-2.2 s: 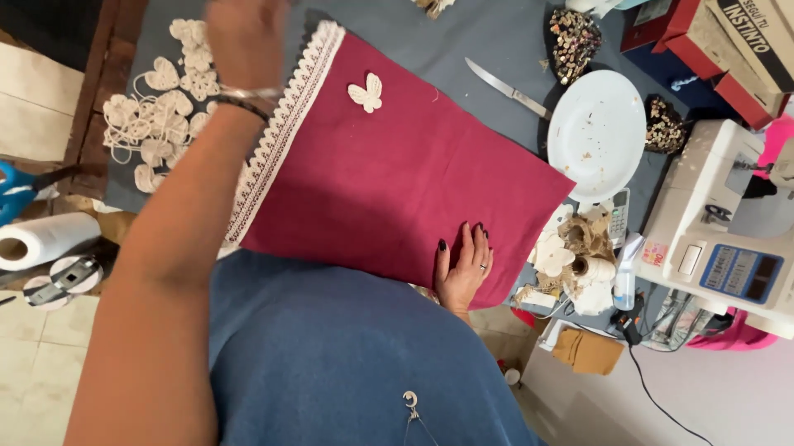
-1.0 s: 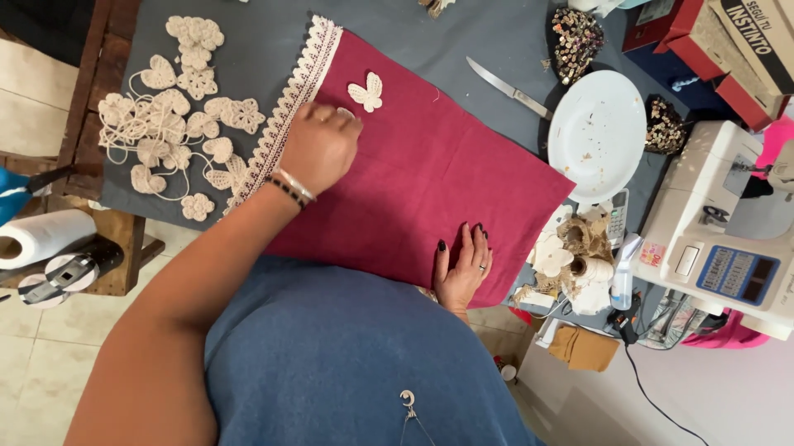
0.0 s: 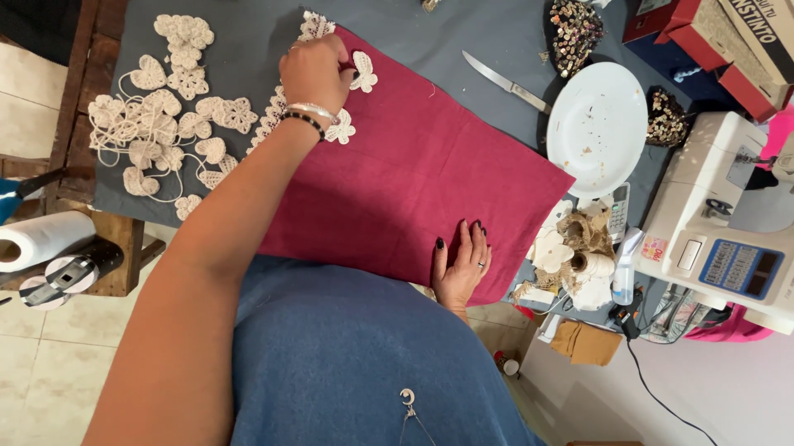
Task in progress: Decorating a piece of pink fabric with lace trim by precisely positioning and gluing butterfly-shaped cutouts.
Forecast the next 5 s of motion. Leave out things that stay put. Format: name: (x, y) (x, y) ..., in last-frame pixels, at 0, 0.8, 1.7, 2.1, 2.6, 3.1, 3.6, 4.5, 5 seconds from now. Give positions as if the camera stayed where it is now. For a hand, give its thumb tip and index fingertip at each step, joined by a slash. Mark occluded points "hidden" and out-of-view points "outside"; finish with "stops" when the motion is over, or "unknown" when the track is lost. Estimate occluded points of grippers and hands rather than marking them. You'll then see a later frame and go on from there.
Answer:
left hand: (347, 73)/(343, 63) (383, 118)/(380, 41) (348, 183)/(338, 145) (361, 182)/(348, 145) (361, 184)/(348, 143) (362, 182)/(350, 146) (357, 200)/(352, 182) (173, 337)/(168, 370) (242, 360)/(247, 391)
right hand: (442, 243)/(465, 224) (440, 242)/(463, 223) (357, 133)/(368, 113) (367, 127)/(371, 110) (371, 69)/(380, 56) (369, 70)/(383, 64) (408, 86)/(416, 81) (444, 211)/(446, 200) (425, 87)/(424, 84)

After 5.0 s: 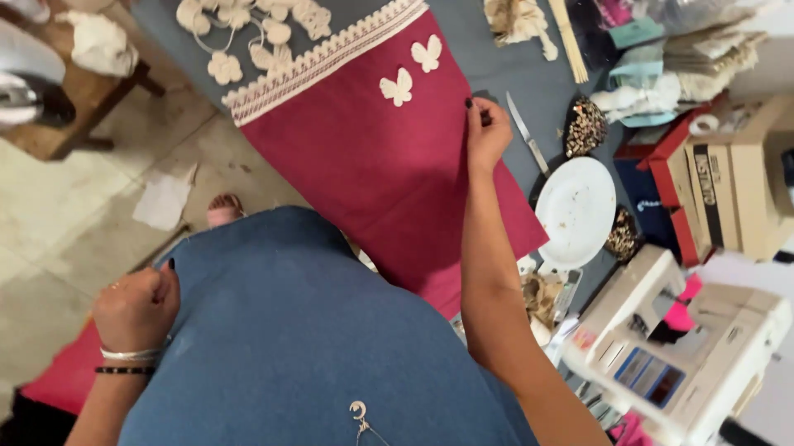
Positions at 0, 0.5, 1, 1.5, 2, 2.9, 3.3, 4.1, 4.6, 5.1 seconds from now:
pink fabric with lace trim: (397, 161) (397, 161) (397, 161) (397, 161) (397, 161) (397, 161) (397, 161) (397, 161) (427, 164) (419, 176)
left hand: (165, 266)/(152, 301) (174, 282)/(168, 324) (175, 281)/(169, 322) (174, 289)/(169, 328) (171, 293)/(164, 332) (174, 291)/(168, 329) (176, 295)/(170, 333) (210, 267)/(197, 292) (256, 123)/(257, 88) (235, 120)/(229, 103)
right hand: (473, 104)/(474, 101) (547, 79)/(517, 96) (414, 81)/(417, 92) (410, 85)/(415, 93) (436, 50)/(449, 60) (410, 82)/(417, 87) (405, 85)/(413, 90) (440, 109)/(448, 104) (475, 283)/(498, 274) (472, 285)/(495, 283)

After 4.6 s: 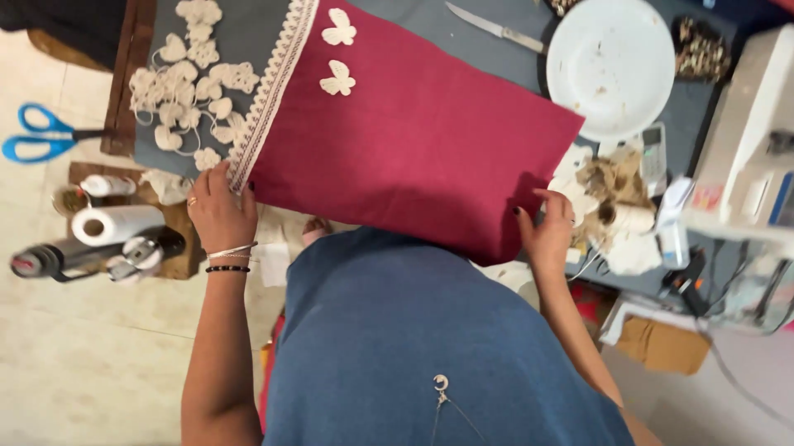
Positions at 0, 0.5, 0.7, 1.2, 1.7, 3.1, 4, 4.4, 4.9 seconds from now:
pink fabric with lace trim: (403, 130) (411, 142) (408, 147) (407, 147) (407, 147) (407, 143) (410, 139) (406, 137) (398, 138)
cream crochet butterfly: (339, 27) (339, 27) (339, 27) (339, 27) (339, 27) (339, 27) (339, 27) (328, 41) (331, 44)
cream crochet butterfly: (337, 79) (337, 79) (337, 79) (337, 79) (322, 87) (330, 92) stops
left hand: (247, 188)/(227, 164) (240, 193)/(230, 183) (245, 197)/(236, 190) (274, 142)/(278, 134) (317, 101)/(309, 98) (276, 72)/(283, 66) (305, 83)/(288, 43) (298, 68)/(310, 55) (309, 54)/(290, 31)
right hand: (519, 210)/(536, 189) (525, 211)/(547, 197) (536, 198)/(553, 182) (467, 175)/(469, 165) (336, 90)/(333, 77) (360, 105)/(362, 90) (341, 81)/(341, 43) (346, 71)/(348, 42) (340, 52)/(351, 31)

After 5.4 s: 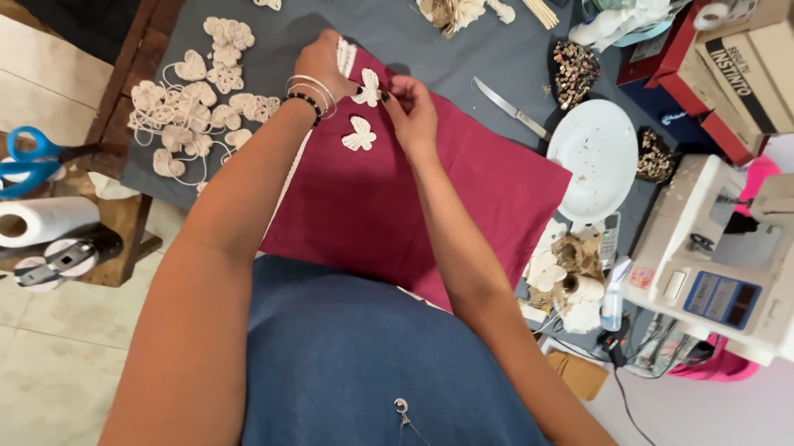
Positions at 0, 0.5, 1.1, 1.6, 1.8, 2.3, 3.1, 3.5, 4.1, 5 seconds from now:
left hand: (358, 93)/(336, 48) (355, 87)/(337, 51) (316, 67)/(318, 55) (346, 138)/(337, 127) (344, 139)/(336, 127) (344, 141)/(335, 129) (316, 93)/(329, 115) (348, 141)/(341, 138) (341, 138)/(336, 142) (344, 138)/(339, 145)
right hand: (387, 96)/(392, 80) (361, 205)/(373, 162) stops

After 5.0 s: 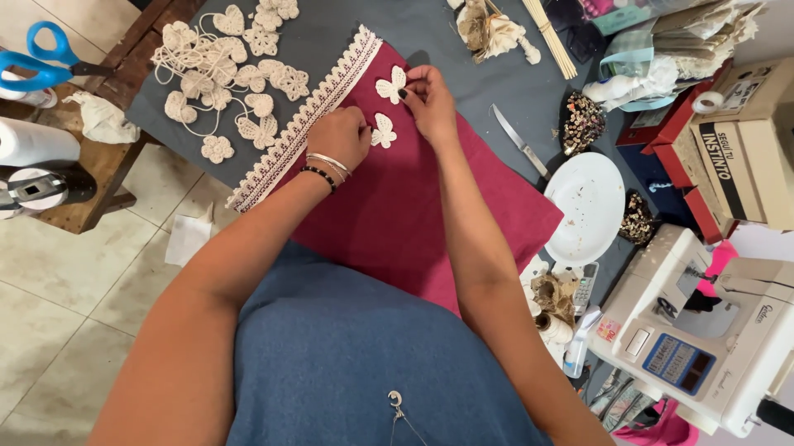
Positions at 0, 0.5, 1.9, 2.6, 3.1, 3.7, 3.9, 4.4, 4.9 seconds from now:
cream crochet butterfly: (382, 131) (383, 133) (390, 135) (390, 135) (390, 135) (391, 119) (391, 118) (580, 297) outside
black hot glue gun: (577, 389) (577, 389) (577, 389) (577, 389) (577, 389) (575, 400) (614, 437) outside outside
left hand: (365, 128)/(359, 133) (365, 127)/(357, 128) (254, 253)/(258, 246) (299, 136)/(290, 150) (401, 249)/(410, 248) (370, 129)/(382, 119) (372, 124)/(390, 116) (554, 297)/(563, 289) (623, 439)/(637, 430)
right hand: (404, 92)/(408, 77) (411, 90)/(415, 72) (456, 227)/(456, 231) (487, 297)/(474, 290) (563, 415)/(587, 400) (570, 420)/(585, 401) outside/(599, 439) outside outside

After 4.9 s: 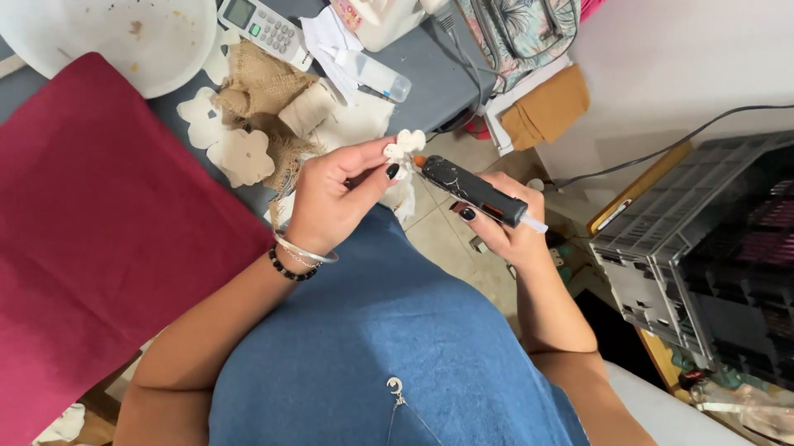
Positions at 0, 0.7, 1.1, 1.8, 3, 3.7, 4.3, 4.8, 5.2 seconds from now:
cream crochet butterfly: (404, 151) (407, 155) (399, 155) (379, 155) outside outside outside outside outside
black hot glue gun: (471, 192) (468, 192) (468, 190) (482, 158) (168, 248) hidden hidden hidden hidden
left hand: (391, 171)/(394, 139) (396, 173)/(401, 142) (391, 171)/(394, 139) (375, 174)/(375, 140) outside outside outside outside outside
right hand: (460, 205)/(461, 189) (461, 207)/(469, 194) (462, 203)/(471, 195) (472, 179)/(486, 161) outside outside outside outside outside

